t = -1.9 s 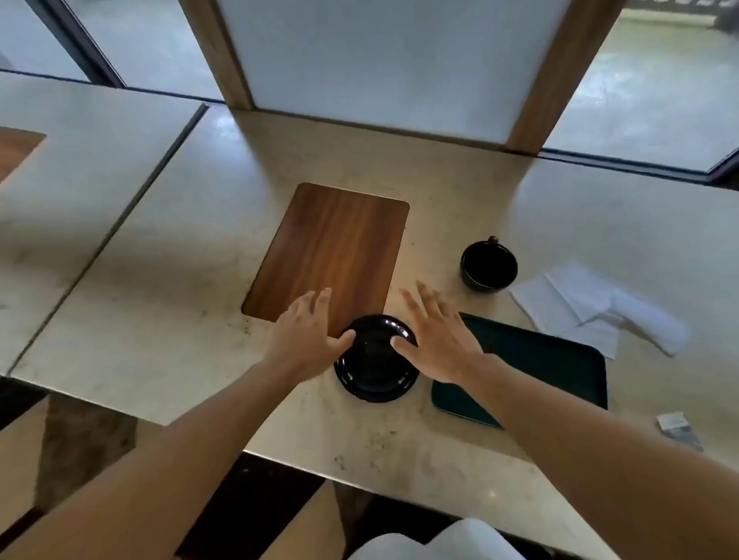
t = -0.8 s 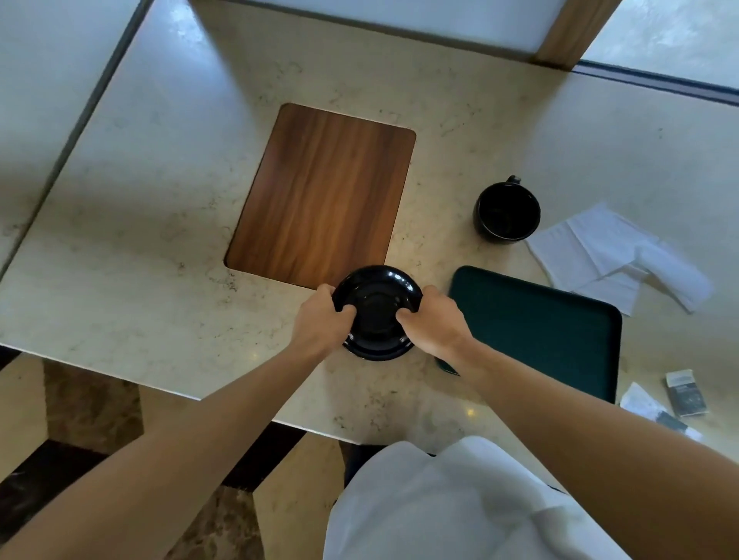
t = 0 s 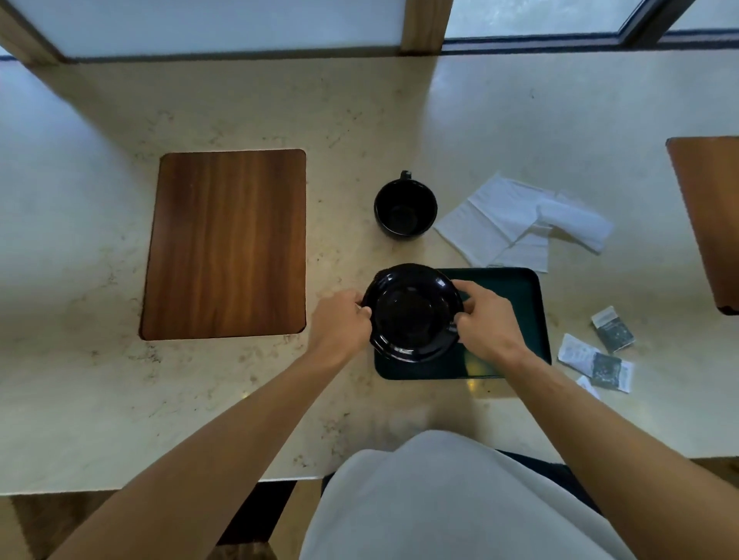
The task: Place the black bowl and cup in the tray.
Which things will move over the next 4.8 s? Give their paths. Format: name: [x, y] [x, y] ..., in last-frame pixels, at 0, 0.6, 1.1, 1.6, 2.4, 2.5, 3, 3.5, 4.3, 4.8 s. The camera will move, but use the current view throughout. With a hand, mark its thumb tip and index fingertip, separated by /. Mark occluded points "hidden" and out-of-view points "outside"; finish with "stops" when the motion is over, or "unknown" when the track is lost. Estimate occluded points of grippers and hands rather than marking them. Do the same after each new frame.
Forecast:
black cup: [405, 208] [405, 208] [405, 208] [405, 208] [418, 230] [424, 256] [420, 308] [421, 308] stops
left hand: [362, 305]/[365, 307] [366, 312]/[367, 321] [375, 295]/[369, 300] [383, 207]/[377, 202] [392, 232]/[376, 222] [394, 247]/[370, 224] [389, 313]/[389, 294] [392, 312]/[390, 296] [391, 312]/[385, 292] [390, 316]/[385, 298]
right hand: [464, 319]/[447, 282] [467, 321]/[450, 286] [459, 296]/[457, 278] [439, 213]/[429, 196] [458, 225]/[434, 202] [460, 239]/[431, 219] [439, 272]/[427, 269] [447, 286]/[437, 277] [446, 288]/[436, 279] [445, 290]/[434, 283]

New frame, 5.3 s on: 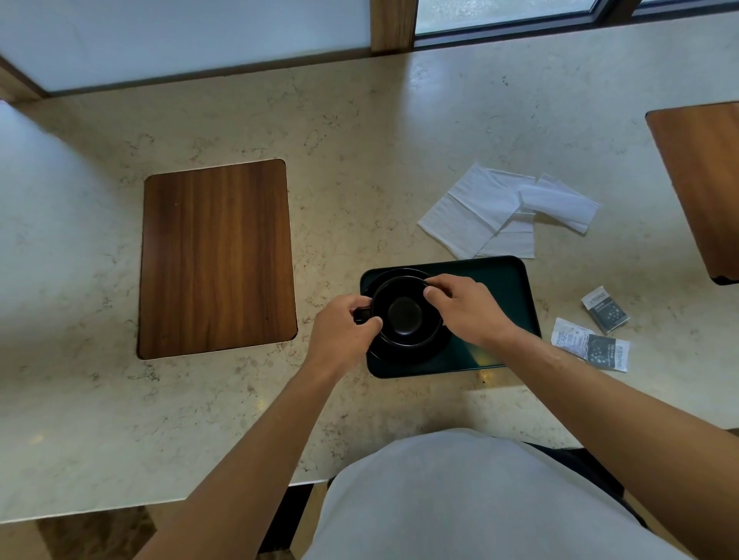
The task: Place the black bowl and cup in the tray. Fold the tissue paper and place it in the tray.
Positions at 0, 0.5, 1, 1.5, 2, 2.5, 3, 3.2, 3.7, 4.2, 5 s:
white tissue: [469, 211] [469, 211] [469, 211] [478, 216] [478, 218] [481, 221] [503, 215] [505, 230] [486, 284] [478, 293] [477, 293]
left hand: [378, 313]/[370, 297] [386, 270]/[382, 262] [458, 207]/[460, 210] [474, 207]/[478, 208] [474, 206]/[473, 209] [481, 197]/[481, 201] [502, 205]/[504, 201] [500, 212]/[492, 204] [470, 260]/[473, 258] [461, 266]/[460, 270] [465, 265]/[456, 244]
right hand: [428, 285]/[422, 280] [469, 261]/[459, 259] [508, 228]/[505, 231] [495, 226]/[498, 227] [497, 226]/[497, 229] [494, 221]/[498, 206] [515, 207]/[509, 207] [527, 208]/[521, 208] [511, 265]/[506, 269] [509, 269]/[515, 290] [512, 274]/[533, 260]

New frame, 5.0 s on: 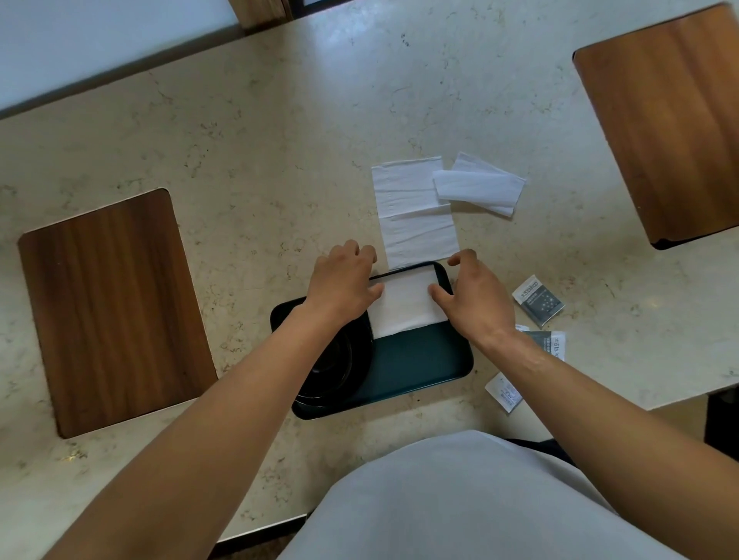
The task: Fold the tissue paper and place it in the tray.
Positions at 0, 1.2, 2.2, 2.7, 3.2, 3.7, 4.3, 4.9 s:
white tissue: [415, 212] [415, 210] [399, 271] [409, 301] stops
left hand: [380, 280]/[370, 257] [401, 209]/[398, 211] [378, 259]/[376, 253] [377, 285]/[382, 283] [372, 282]/[375, 284] [368, 279]/[371, 282] [365, 278]/[358, 279] [361, 281]/[361, 269]
right hand: [432, 283]/[455, 260] [433, 211]/[432, 210] [425, 259]/[424, 263] [433, 284]/[430, 285] [430, 291]/[433, 302] [434, 288]/[434, 299] [441, 282]/[452, 295] [440, 287]/[455, 295]

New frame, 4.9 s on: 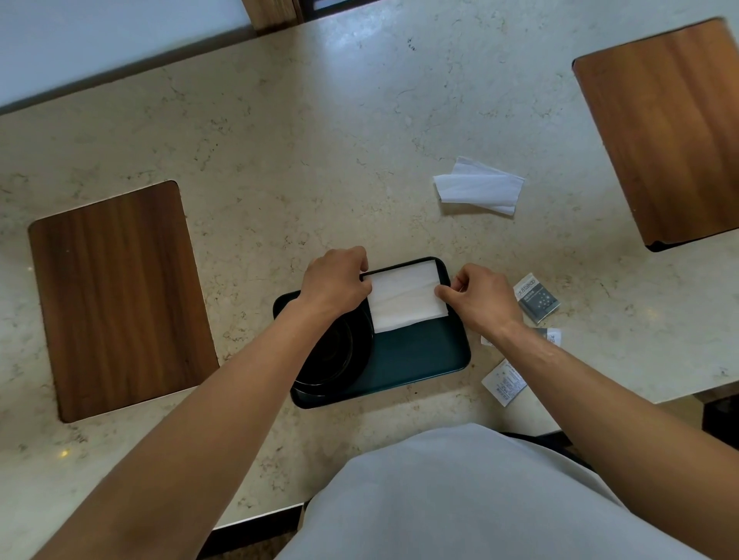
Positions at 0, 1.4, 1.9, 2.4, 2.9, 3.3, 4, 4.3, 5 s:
white tissue: [479, 187] [483, 183] [469, 184] [451, 245] [445, 261] [436, 281] [431, 300] [419, 305] [413, 301]
left hand: [362, 275]/[363, 264] [447, 198]/[445, 191] [444, 180]/[435, 173] [425, 234]/[428, 232] [407, 258]/[414, 246] [387, 274]/[407, 273] [396, 266]/[396, 251] [389, 269]/[387, 257] [389, 284]/[386, 273]
right hand: [440, 282]/[454, 291] [488, 210]/[504, 172] [487, 200]/[488, 190] [479, 220]/[466, 210] [481, 243]/[467, 223] [491, 272]/[458, 277] [479, 255]/[469, 213] [470, 253]/[439, 269] [426, 275]/[426, 274]

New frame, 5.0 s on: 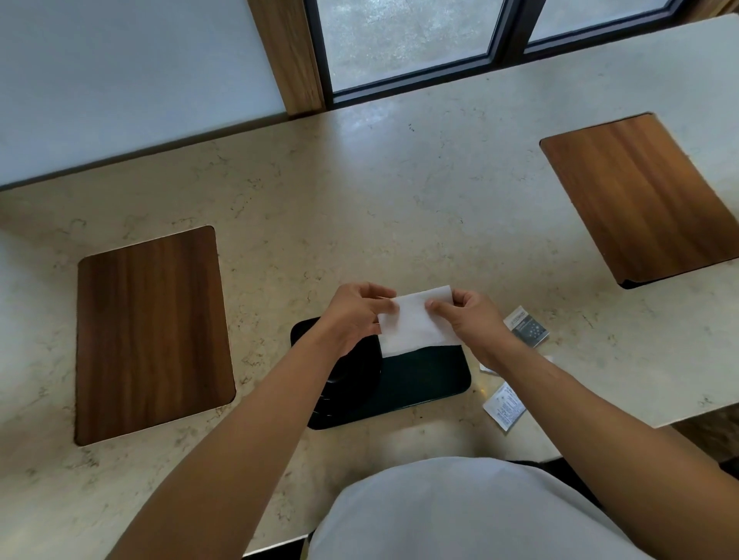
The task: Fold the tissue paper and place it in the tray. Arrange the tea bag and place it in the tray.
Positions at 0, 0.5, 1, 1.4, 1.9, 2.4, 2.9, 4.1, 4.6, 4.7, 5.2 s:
gray and white tea bag: hidden hidden hidden hidden hidden hidden hidden [538, 372] [521, 360] [511, 364] [497, 371]
left hand: [396, 308]/[393, 299] [392, 307]/[393, 302] [386, 308]/[390, 305] [386, 304]/[389, 304] [382, 307]/[382, 304] [382, 307]/[383, 304] [450, 320]/[452, 318] [514, 371]/[510, 357] [525, 373]/[531, 362] [515, 373]/[519, 363] [494, 369]/[503, 366]
right hand: [429, 300]/[429, 300] [431, 308]/[432, 303] [438, 303]/[440, 302] [439, 302]/[443, 306] [437, 303]/[446, 303] [437, 302]/[449, 305] [495, 341]/[499, 342] [545, 376]/[547, 365] [525, 356]/[520, 348] [518, 343]/[515, 331] [524, 336]/[535, 321]

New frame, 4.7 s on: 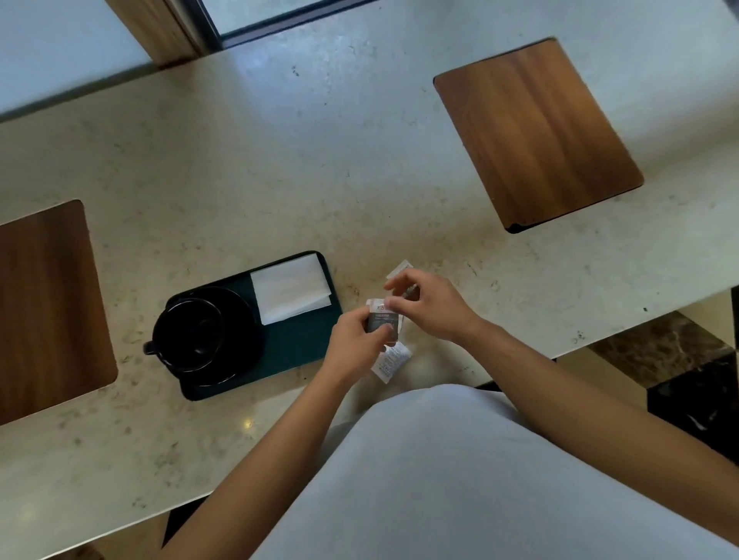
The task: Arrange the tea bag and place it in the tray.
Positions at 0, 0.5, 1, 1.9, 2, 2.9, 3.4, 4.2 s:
gray and white tea bag: [383, 319] [370, 327] [370, 332] hidden hidden hidden hidden hidden
gray and white tea bag: [402, 276] [409, 283] [377, 307] [344, 353] [341, 353] [341, 353] [350, 350] hidden
gray and white tea bag: [391, 360] [391, 360] [391, 360] [391, 360] [386, 362] [385, 352] [387, 328] [343, 344]
left hand: [387, 328]/[393, 317] [367, 325]/[377, 322] [367, 322]/[375, 315] [341, 351]/[347, 342] [339, 350]/[345, 341] [339, 351]/[344, 342] [346, 351]/[353, 339] [343, 357]/[345, 334]
right hand: [388, 298]/[388, 286] [409, 289]/[422, 274] [389, 308]/[389, 307] [399, 371]/[371, 345] [400, 370]/[374, 345] [386, 351]/[385, 339] [397, 326]/[393, 321] [389, 319]/[393, 294]

